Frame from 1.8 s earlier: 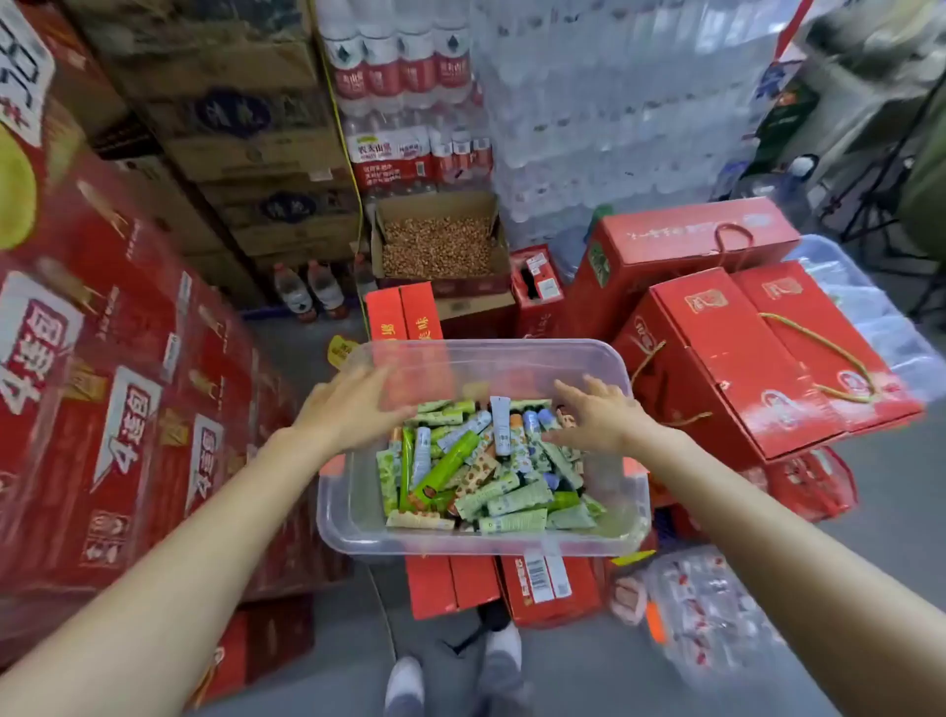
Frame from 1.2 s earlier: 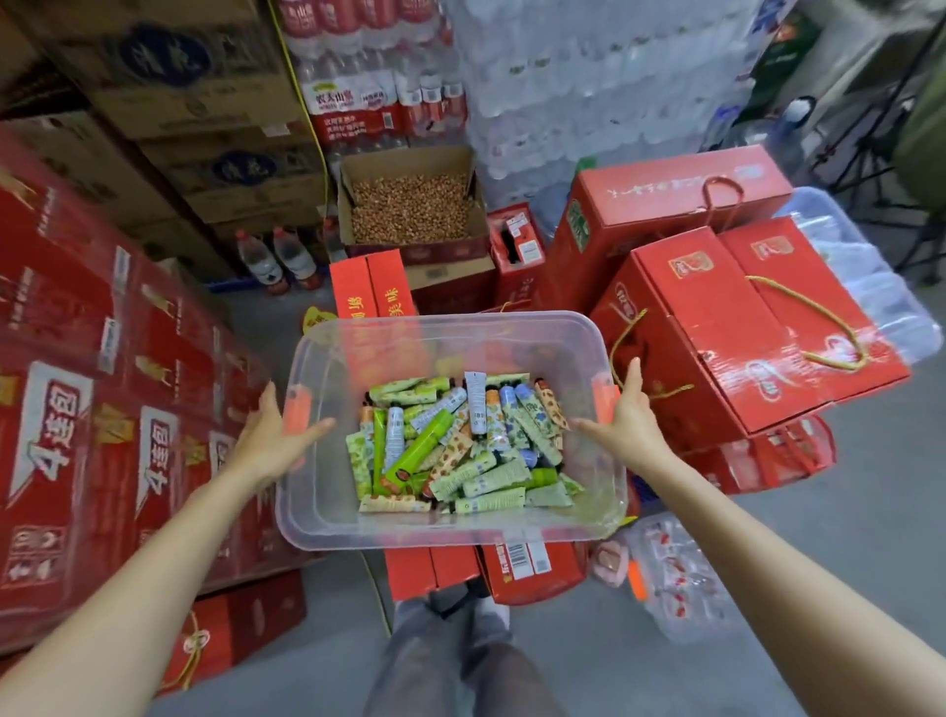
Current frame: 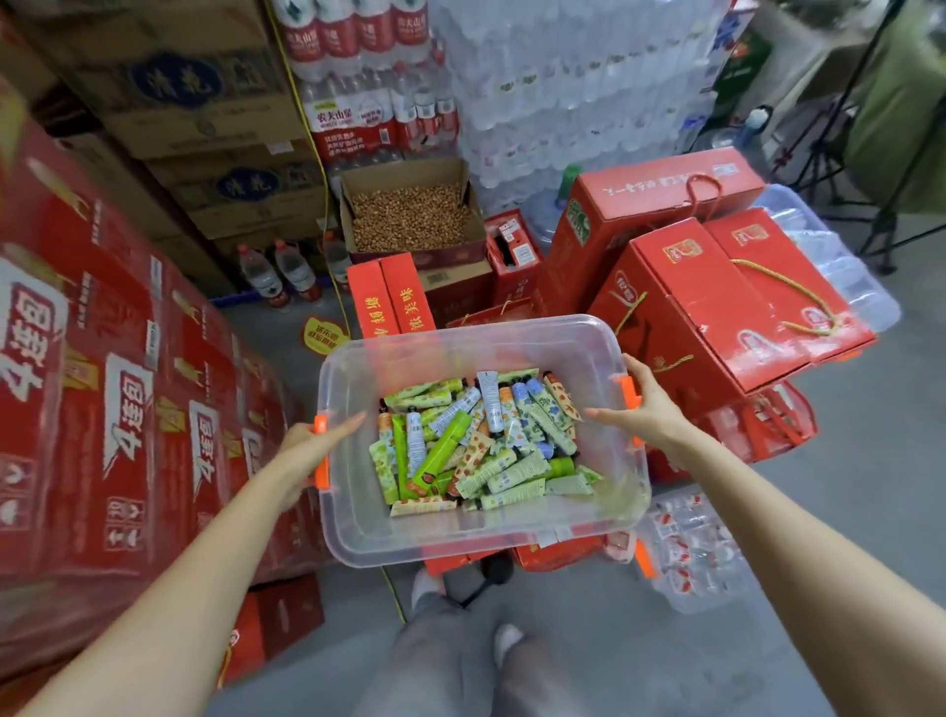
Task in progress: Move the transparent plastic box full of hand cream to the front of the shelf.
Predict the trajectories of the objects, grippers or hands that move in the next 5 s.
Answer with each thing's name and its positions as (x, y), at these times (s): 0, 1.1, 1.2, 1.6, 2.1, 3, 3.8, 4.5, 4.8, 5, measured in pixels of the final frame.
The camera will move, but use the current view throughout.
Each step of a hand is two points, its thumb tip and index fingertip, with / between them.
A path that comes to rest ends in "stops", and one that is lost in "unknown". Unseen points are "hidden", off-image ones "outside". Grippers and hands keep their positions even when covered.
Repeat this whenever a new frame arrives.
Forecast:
transparent plastic box with orange latches: (482, 441) outside outside outside outside hidden hidden hidden hidden hidden
large lime-green hand cream tube: (442, 451) outside outside outside outside hidden hidden hidden hidden hidden
left hand: (368, 418)/(354, 431) outside outside unknown
right hand: (584, 411)/(624, 353) outside outside outside outside unknown

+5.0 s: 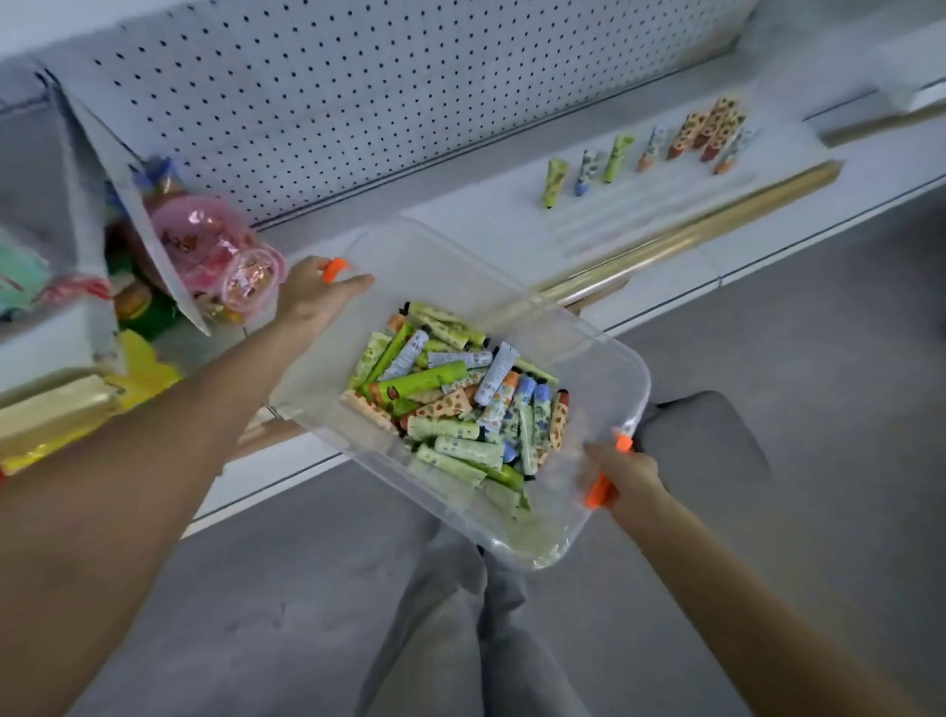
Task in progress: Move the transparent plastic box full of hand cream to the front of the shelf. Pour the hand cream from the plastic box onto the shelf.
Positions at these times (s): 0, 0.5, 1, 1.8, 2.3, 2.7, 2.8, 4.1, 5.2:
transparent plastic box with orange latches: (464, 392) (442, 320) (415, 296) (411, 275) (390, 245) (373, 219) (373, 216) (349, 201) (357, 215)
large lime-green hand cream tube: (418, 381) (402, 320) (384, 302) (374, 288) (340, 268) (359, 243) (373, 245) (374, 242) hidden
left hand: (372, 275)/(347, 269) (364, 204)/(338, 190) (364, 340)/(283, 348) (375, 355)/(322, 320) (340, 293)/(280, 243) (322, 264)/(270, 208) (323, 257)/(279, 195) (361, 202)/(316, 157) (293, 244)/(267, 258)
right hand: (580, 449)/(593, 452) (537, 368)/(551, 395) (474, 346)/(506, 365) (504, 348)/(561, 285) (476, 336)/(521, 296) (447, 340)/(476, 291) (447, 335)/(473, 293) (450, 329)/(476, 297) (435, 301)/(434, 268)

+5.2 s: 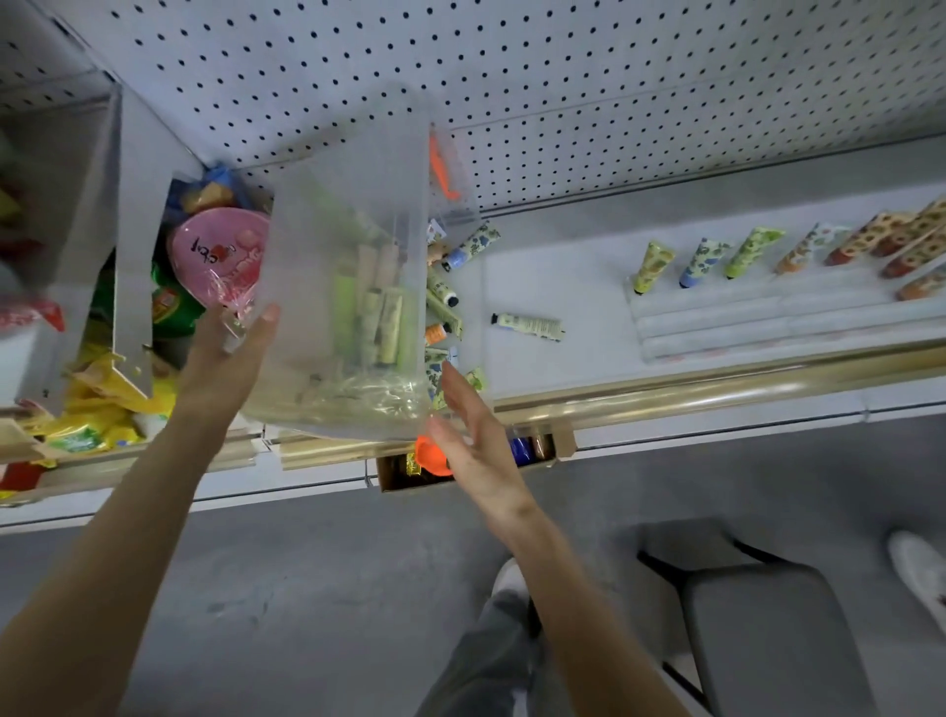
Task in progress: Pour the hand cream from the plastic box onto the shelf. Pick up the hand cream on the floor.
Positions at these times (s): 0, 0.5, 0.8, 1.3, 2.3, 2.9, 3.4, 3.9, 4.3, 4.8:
transparent plastic box with orange latches: (362, 281) (357, 279) (361, 280) (379, 272) (389, 273) (362, 270) (362, 280) (359, 289) stops
left hand: (275, 304)/(256, 306) (295, 326)/(276, 323) (294, 324)/(271, 325) (314, 312)/(282, 311) (333, 322)/(299, 319) (319, 312)/(269, 303) (491, 309)/(424, 271) (550, 400)/(473, 313) (603, 442)/(522, 322) (619, 425)/(536, 356)
right hand: (417, 416)/(441, 363) (393, 381)/(391, 347) (391, 362)/(378, 352) (428, 342)/(404, 339) (460, 339)/(430, 350) (410, 353)/(406, 347) (560, 375)/(571, 317) (655, 419)/(652, 319) (676, 456)/(672, 327) (641, 447)/(600, 346)

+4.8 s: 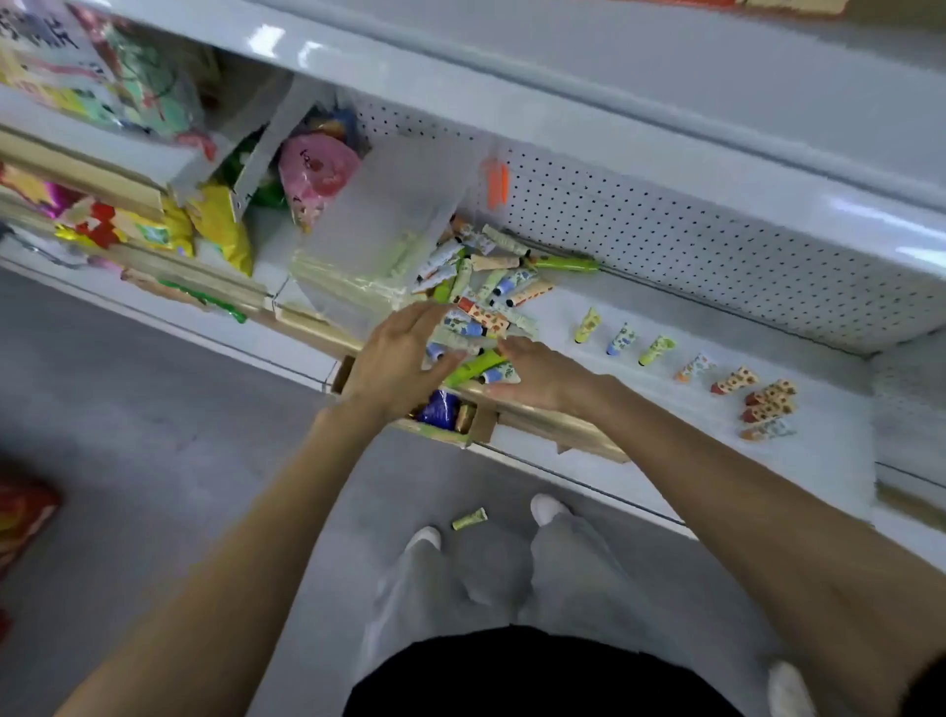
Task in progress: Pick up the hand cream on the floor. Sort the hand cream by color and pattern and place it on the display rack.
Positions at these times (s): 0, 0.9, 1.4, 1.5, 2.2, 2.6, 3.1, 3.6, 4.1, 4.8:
small green leaf-patterned hand cream tube: (469, 519) (469, 519) (462, 525) (463, 525) (452, 514) (468, 522) (584, 487) (526, 419) (461, 407) (455, 410)
left hand: (464, 348)/(448, 301) (446, 536)/(433, 537) (449, 536)/(441, 538) (447, 536)/(441, 537) (449, 524)/(450, 520) (472, 520)/(471, 518) (573, 484)/(576, 476) (525, 422)/(526, 411) (463, 415)/(464, 406) (460, 411)/(460, 396)
right hand: (483, 385)/(499, 331) (470, 528)/(475, 503) (467, 528)/(467, 514) (471, 529)/(470, 517) (459, 510)/(452, 505) (462, 508)/(456, 504) (575, 468)/(573, 458) (564, 402)/(559, 396) (506, 376)/(503, 366) (503, 388)/(499, 381)

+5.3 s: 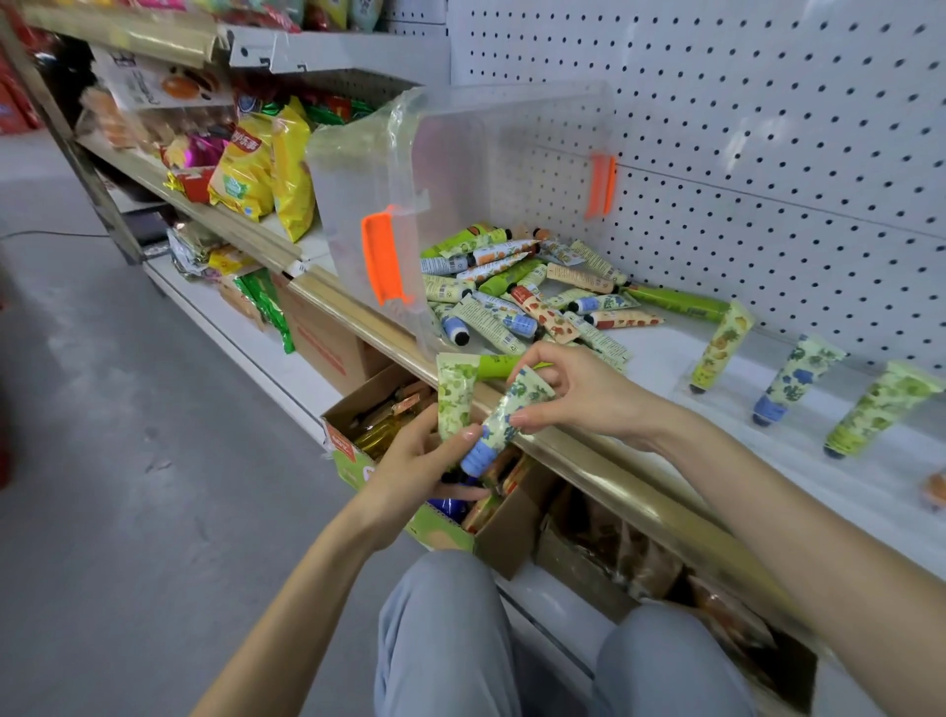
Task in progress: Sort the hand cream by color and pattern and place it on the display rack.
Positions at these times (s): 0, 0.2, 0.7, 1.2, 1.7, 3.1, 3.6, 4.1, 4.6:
small green leaf-patterned hand cream tube: (455, 399) (442, 402) (386, 409) (384, 405) (411, 436) (400, 410) (407, 410) (582, 402) (820, 444)
blue floral hand cream tube: (506, 421) (493, 417) (418, 408) (415, 410) (446, 419) (415, 394) (420, 394) (600, 380) (616, 361)
large lime-green hand cream tube: (497, 365) (497, 365) (498, 365) (501, 354) (495, 439) (437, 408) (442, 410) (626, 399) (883, 443)
blue floral hand cream tube: (507, 315) (507, 315) (507, 315) (507, 315) (507, 315) (508, 316) (532, 326) (751, 403) outside
left hand: (479, 429)/(484, 400) (478, 444)/(483, 426) (424, 424)/(436, 419) (409, 397)/(434, 411) (463, 445)/(476, 445) (461, 450)/(461, 428) (463, 442)/(461, 421) (646, 439)/(646, 428) (933, 498)/(909, 472)
right hand: (513, 421)/(512, 385) (499, 411)/(501, 382) (506, 373)/(500, 349) (509, 365)/(502, 350) (500, 450)/(479, 420) (501, 343)/(513, 334) (536, 332)/(532, 352) (738, 401)/(737, 405) outside

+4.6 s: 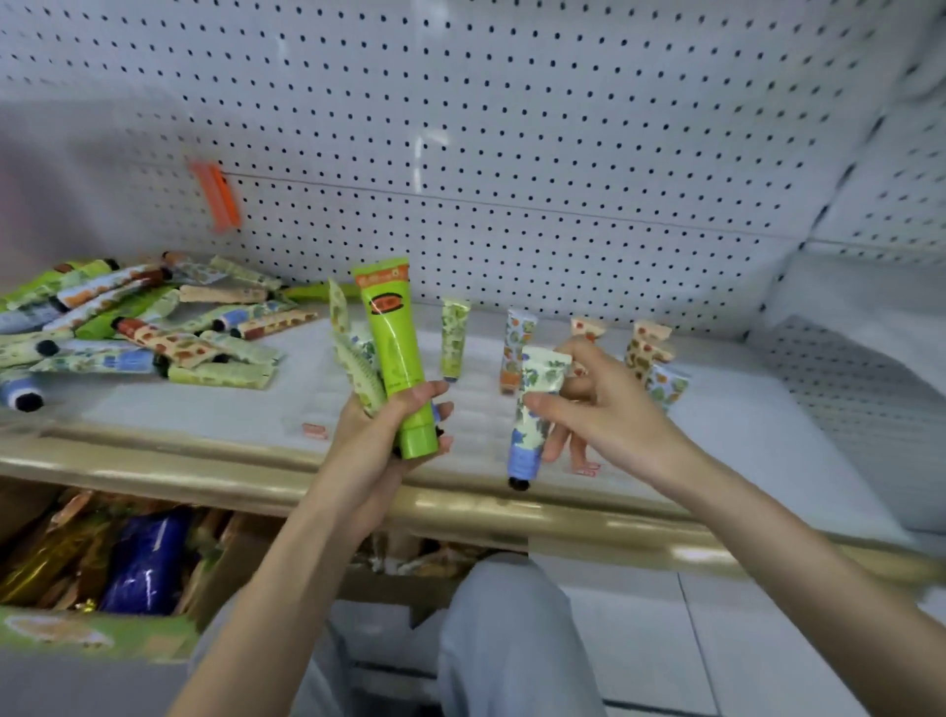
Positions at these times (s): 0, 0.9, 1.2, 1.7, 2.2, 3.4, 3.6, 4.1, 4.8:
small green leaf-patterned hand cream tube: (359, 375) (203, 350) (210, 325) (223, 324) (236, 326) (413, 360) (479, 353) (537, 368) (561, 381)
blue floral hand cream tube: (179, 363) (206, 322) (216, 301) (229, 304) (245, 303) (449, 358) (528, 353) (586, 358) (610, 380)
large lime-green hand cream tube: (398, 358) (239, 330) (249, 311) (260, 315) (275, 317) (560, 313) (716, 284) (735, 337) (692, 334)
blue floral hand cream tube: (535, 415) (423, 319) (424, 313) (426, 325) (423, 334) stops
left hand: (433, 386)/(429, 373) (258, 366)/(262, 339) (263, 344)/(274, 323) (275, 346)/(281, 320) (290, 349)/(297, 326) (459, 371)/(466, 360) (529, 361)/(535, 359) (589, 376)/(584, 361) (615, 403)/(599, 377)
right hand: (523, 394)/(537, 373) (422, 276)/(431, 281) (422, 268)/(432, 268) (425, 286)/(436, 284) (425, 299)/(434, 297) (593, 228)/(607, 238) (767, 177)/(775, 185) (766, 269)/(772, 280) (715, 267)/(716, 278)

